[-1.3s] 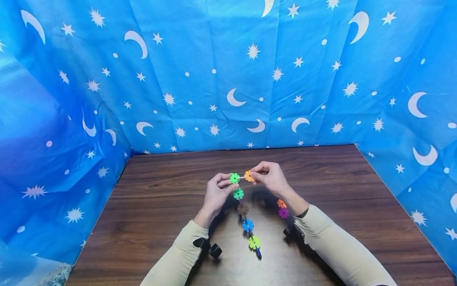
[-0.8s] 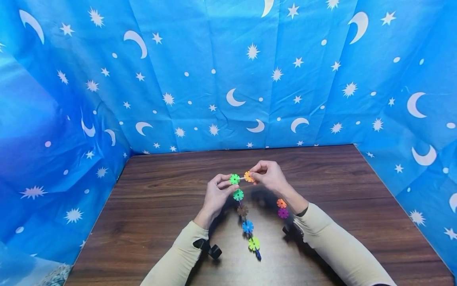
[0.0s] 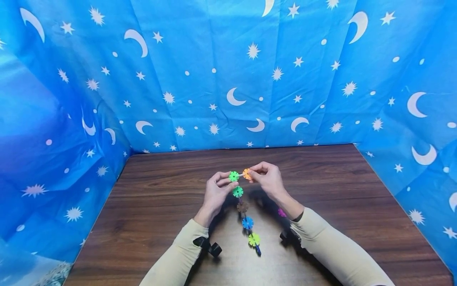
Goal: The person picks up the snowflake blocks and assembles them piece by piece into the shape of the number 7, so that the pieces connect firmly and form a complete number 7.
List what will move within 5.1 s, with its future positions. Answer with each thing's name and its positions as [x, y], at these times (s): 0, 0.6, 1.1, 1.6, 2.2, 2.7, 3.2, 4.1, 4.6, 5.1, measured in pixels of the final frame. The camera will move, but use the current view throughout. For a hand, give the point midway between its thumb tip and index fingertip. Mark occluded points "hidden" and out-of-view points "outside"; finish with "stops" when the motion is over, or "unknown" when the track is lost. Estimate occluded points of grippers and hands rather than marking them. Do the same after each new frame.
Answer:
dark orange snowflake block: [281, 203] [281, 203] [281, 203] [281, 203] [281, 203] [280, 202] [281, 202] [267, 187] [262, 181] [256, 179]
right hand: [252, 171] [255, 171] [266, 172] [276, 181] [282, 196] [284, 201] [285, 199] [270, 185] [266, 179] [261, 178]

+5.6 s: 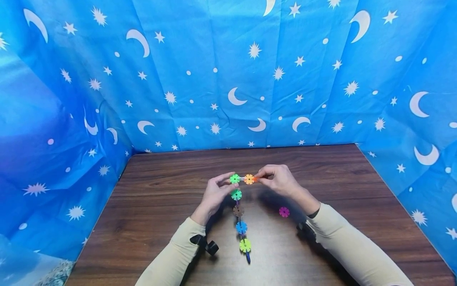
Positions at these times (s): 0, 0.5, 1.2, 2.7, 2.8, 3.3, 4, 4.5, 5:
pink snowflake block: [284, 212] [284, 212] [284, 212] [283, 211] [283, 211] [282, 210] [274, 196] [269, 184] [266, 179]
right hand: [259, 179] [258, 177] [264, 180] [285, 211] [285, 212] [284, 211] [276, 194] [273, 182] [270, 175]

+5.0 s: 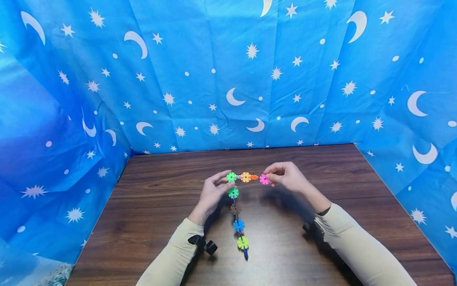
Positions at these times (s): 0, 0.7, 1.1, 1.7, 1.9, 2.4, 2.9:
multicolored snowflake block chain: [236, 209] [235, 209] [238, 209] [238, 211] [238, 210] [238, 212] [240, 219]
dark orange snowflake block: [253, 177] [254, 177] [255, 176] [256, 175] [256, 175] [256, 178] [258, 187]
left hand: [236, 177] [236, 177] [237, 177] [239, 178] [239, 178] [240, 182] [243, 188]

